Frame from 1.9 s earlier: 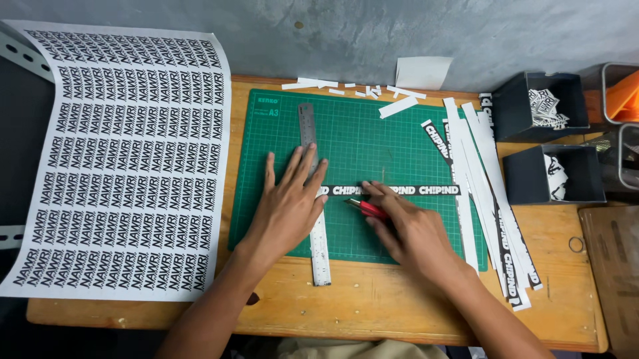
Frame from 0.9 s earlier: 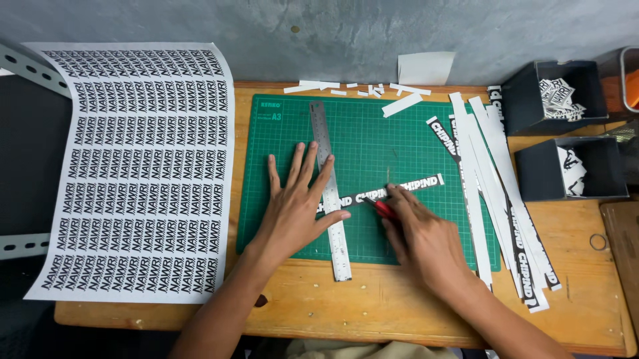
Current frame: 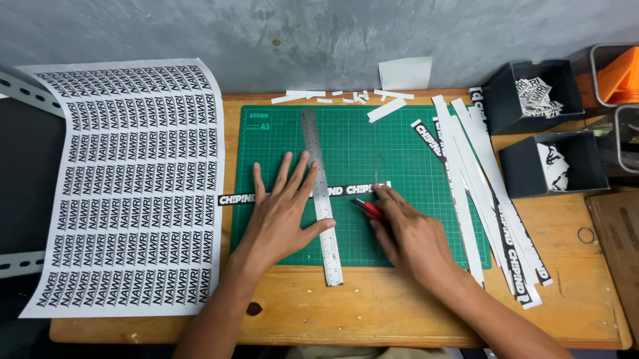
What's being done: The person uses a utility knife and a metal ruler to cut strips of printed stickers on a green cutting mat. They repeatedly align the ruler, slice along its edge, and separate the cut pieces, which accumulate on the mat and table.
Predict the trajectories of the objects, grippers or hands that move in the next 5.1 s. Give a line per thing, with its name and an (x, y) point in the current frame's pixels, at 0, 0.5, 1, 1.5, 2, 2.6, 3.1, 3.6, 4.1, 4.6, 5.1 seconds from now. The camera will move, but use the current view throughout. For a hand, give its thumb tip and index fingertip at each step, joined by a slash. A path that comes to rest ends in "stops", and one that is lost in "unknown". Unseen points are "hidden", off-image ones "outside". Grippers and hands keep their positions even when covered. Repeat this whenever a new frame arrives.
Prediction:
metal ruler: (321, 197) (330, 196) (357, 195) (361, 196) (366, 195) (365, 194) (365, 194) (362, 198) (362, 200) (358, 204) (366, 196)
red utility knife: (372, 210) (368, 208) (377, 206) (402, 186) (408, 183) (396, 202) (393, 201) (397, 197) (384, 209) (411, 188) (416, 179)
black CHIPIND sticker strip: (305, 194) (292, 196) stops
left hand: (339, 224)/(317, 165) (329, 222)/(324, 169) (361, 224)/(352, 166) (372, 234)/(360, 170) (378, 234)/(368, 169) (370, 235)/(364, 172) (370, 234)/(368, 175) (371, 236)/(363, 180) (373, 239)/(366, 186) (364, 244)/(364, 186) (375, 232)/(369, 176)
right hand: (372, 222)/(377, 210) (366, 220)/(369, 209) (366, 218)/(369, 206) (387, 191)/(388, 182) (393, 189)/(395, 181) (390, 209)/(390, 196) (387, 210)/(386, 196) (388, 206)/(389, 192) (381, 214)/(377, 202) (405, 200)/(408, 183) (402, 195)/(414, 169)

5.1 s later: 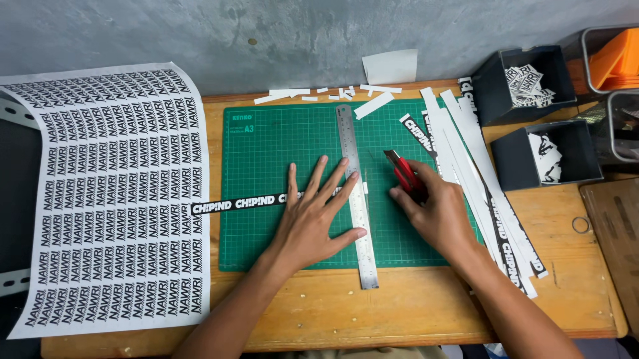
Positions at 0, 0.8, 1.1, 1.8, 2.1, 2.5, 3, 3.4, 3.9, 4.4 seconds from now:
red utility knife: (406, 177) (399, 179) (399, 179) (399, 178) (384, 200) (376, 204) (367, 207) (385, 216) (383, 170) (388, 171)
left hand: (366, 233)/(358, 175) (369, 236)/(360, 173) (371, 236)/(360, 174) (369, 235)/(360, 172) (371, 236)/(358, 192) (368, 238)/(357, 191) (360, 237)/(355, 190) (364, 239)/(354, 191) (368, 235)/(354, 174) (367, 228)/(358, 180)
right hand: (394, 193)/(404, 165) (395, 192)/(399, 162) (396, 193)/(399, 162) (394, 198)/(400, 160) (379, 215)/(379, 175) (377, 219)/(378, 182) (374, 228)/(371, 189) (384, 234)/(385, 194) (378, 188)/(383, 147) (383, 188)/(389, 149)

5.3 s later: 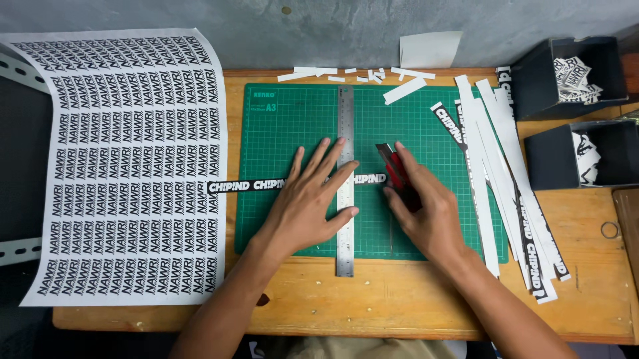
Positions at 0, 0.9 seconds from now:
left hand: (353, 212)/(357, 164) (314, 201)/(320, 181)

